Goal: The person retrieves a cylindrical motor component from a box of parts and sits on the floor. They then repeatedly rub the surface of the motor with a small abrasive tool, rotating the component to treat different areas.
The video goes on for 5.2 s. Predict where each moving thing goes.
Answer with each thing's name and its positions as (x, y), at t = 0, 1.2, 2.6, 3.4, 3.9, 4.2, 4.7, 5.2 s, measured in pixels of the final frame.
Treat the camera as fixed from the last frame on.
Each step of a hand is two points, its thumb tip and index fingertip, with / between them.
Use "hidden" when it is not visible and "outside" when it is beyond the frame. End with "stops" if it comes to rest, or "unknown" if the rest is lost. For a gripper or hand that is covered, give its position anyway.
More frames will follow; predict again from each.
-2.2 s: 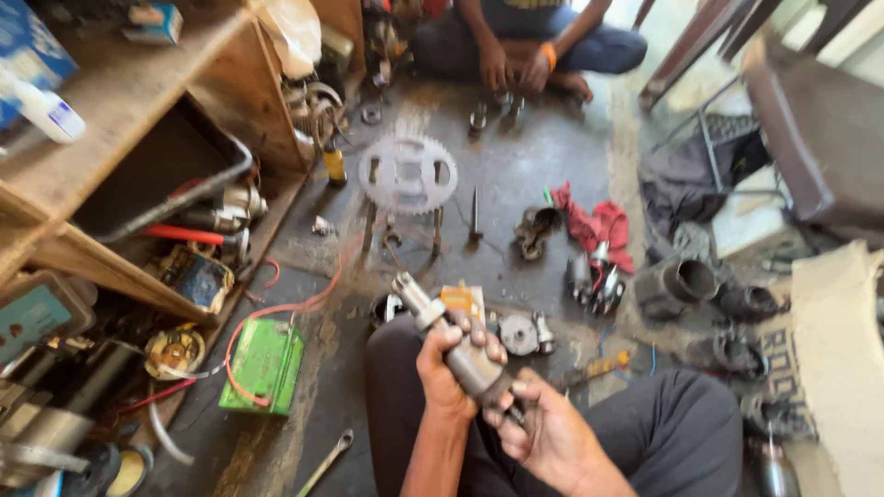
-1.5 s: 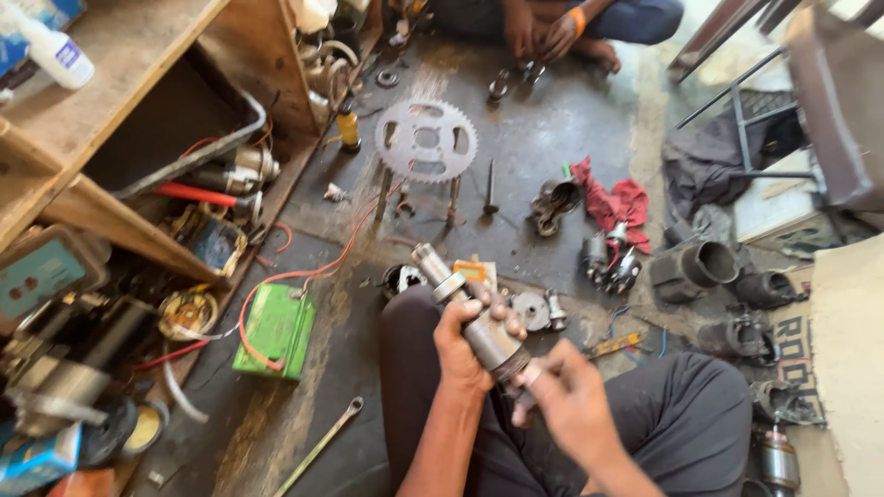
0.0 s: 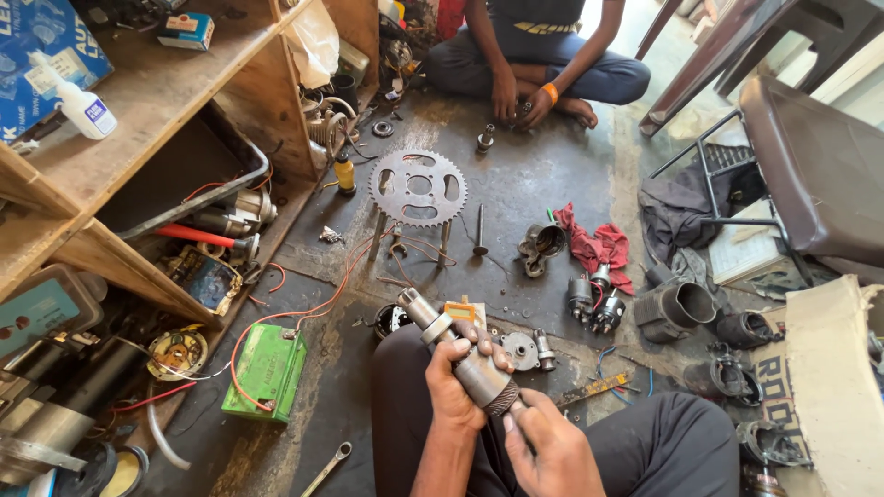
cylindrical metal motor armature: (474, 371) (469, 374) (474, 378) (469, 372) (456, 369) (452, 376) (473, 372) (468, 374)
small dark piece of sandpaper: (518, 416) (528, 424) (522, 423) (515, 425) (546, 414) (568, 407) (608, 393) (509, 421)
left hand: (463, 345)/(471, 339) (460, 346)/(468, 341) (467, 346)/(473, 342) (458, 345)/(467, 339) (447, 344)/(454, 339) (442, 350)/(449, 346) (461, 345)/(469, 338) (456, 347)/(464, 339)

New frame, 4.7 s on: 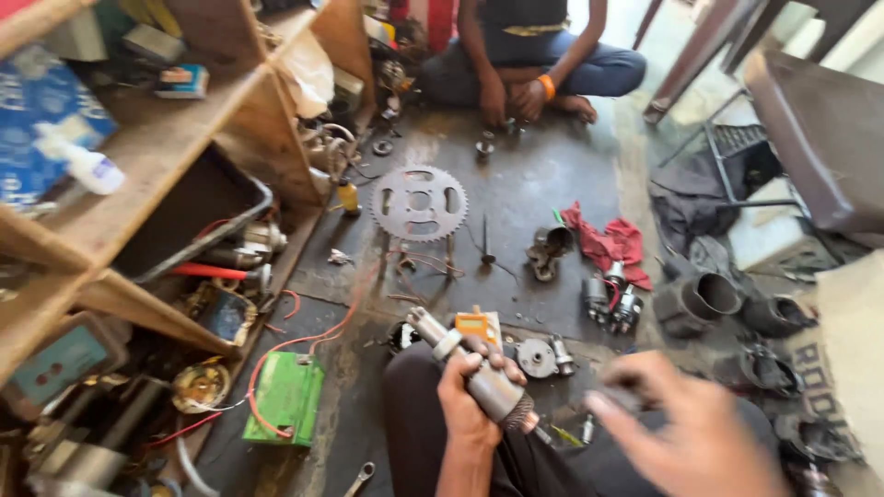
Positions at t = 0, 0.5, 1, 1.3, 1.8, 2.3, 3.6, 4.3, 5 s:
small dark piece of sandpaper: (622, 398) (527, 432) (540, 430) (539, 429) hidden hidden (535, 425) (534, 429) (534, 433)
right hand: (591, 402)/(607, 371) (520, 436)/(530, 426) (543, 425)/(555, 429) (533, 415)/(548, 422) (533, 421)/(543, 426) (535, 411)/(541, 404) (535, 404)/(545, 412) (535, 437)/(539, 436) (532, 418)/(548, 420)

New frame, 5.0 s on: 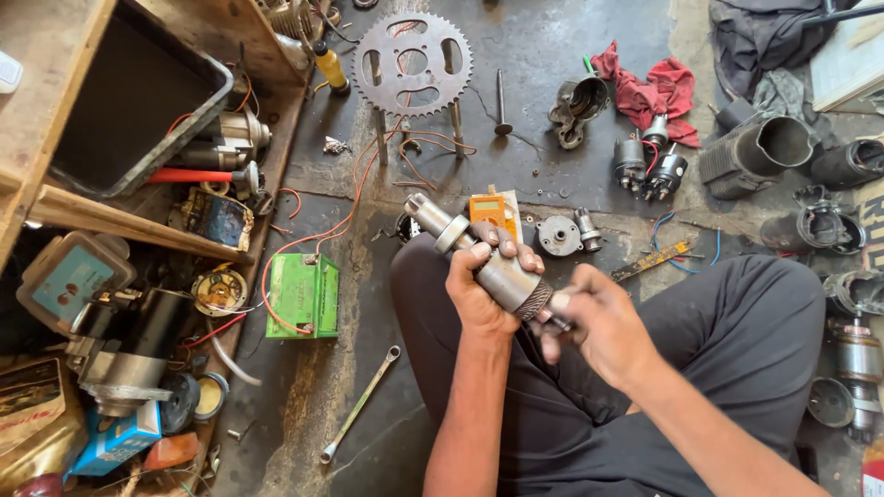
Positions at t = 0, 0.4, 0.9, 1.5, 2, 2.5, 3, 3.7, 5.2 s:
right hand: (553, 300)/(570, 301) (549, 327)/(554, 326) (547, 322)/(559, 321) (545, 328)/(546, 322) (541, 327)/(551, 330) (567, 304)/(575, 305) (552, 306)/(569, 310) (564, 308)/(569, 306) (551, 312)/(558, 312)

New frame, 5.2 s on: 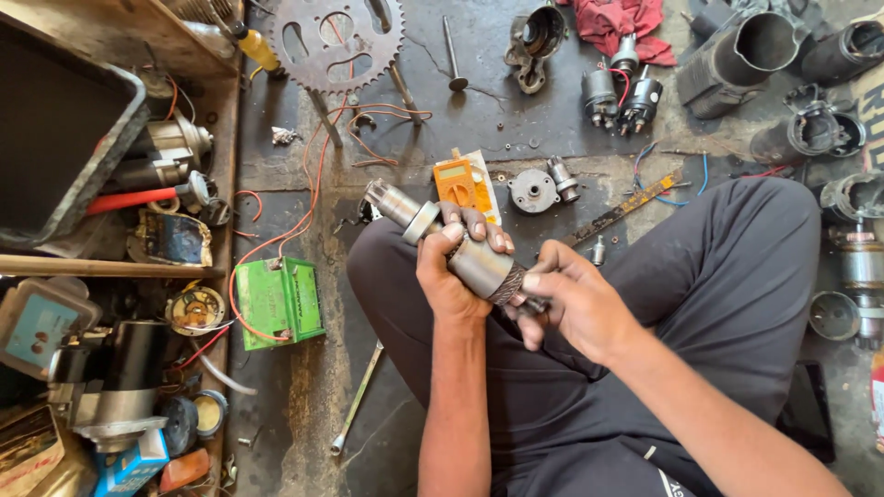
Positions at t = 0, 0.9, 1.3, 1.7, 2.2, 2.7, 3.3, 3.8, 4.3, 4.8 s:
left hand: (454, 234)/(454, 226) (451, 235)/(453, 227) (448, 238)/(452, 231) (443, 242)/(450, 234) (440, 241)/(449, 232) (448, 240)/(454, 231) (445, 244)/(451, 231) (479, 221)/(480, 213) (475, 220)/(480, 213) (470, 220)/(475, 211)
right hand: (527, 279)/(536, 276) (521, 310)/(537, 311) (526, 299)/(540, 295) (536, 279)/(543, 283) (535, 276)/(546, 277) (532, 281)/(547, 282) (537, 280)/(544, 282) (531, 289)/(544, 284) (527, 289)/(543, 291) (535, 295)/(540, 288)

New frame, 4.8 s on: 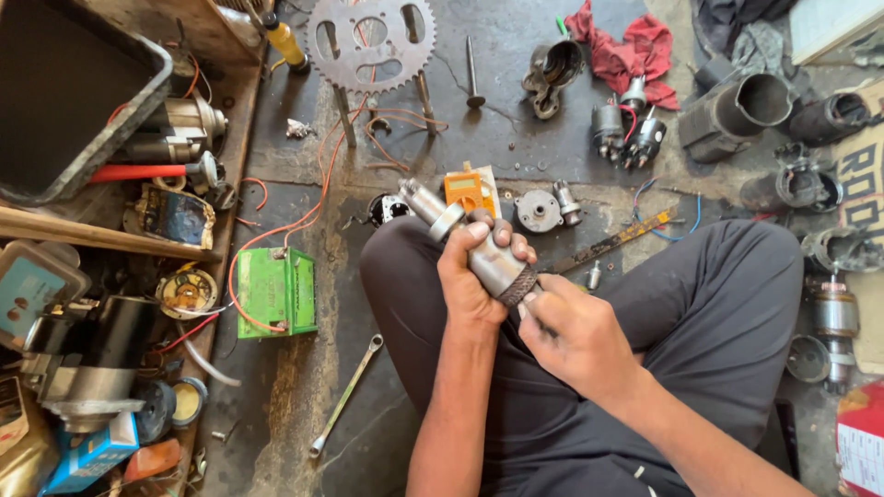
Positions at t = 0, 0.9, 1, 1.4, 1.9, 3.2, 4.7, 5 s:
right hand: (535, 310)/(541, 304) (534, 310)/(549, 308) (535, 310)/(552, 310) (549, 288)/(563, 285) (543, 289)/(556, 295) (531, 303)/(551, 308) (533, 310)/(547, 312) (543, 282)/(536, 282)

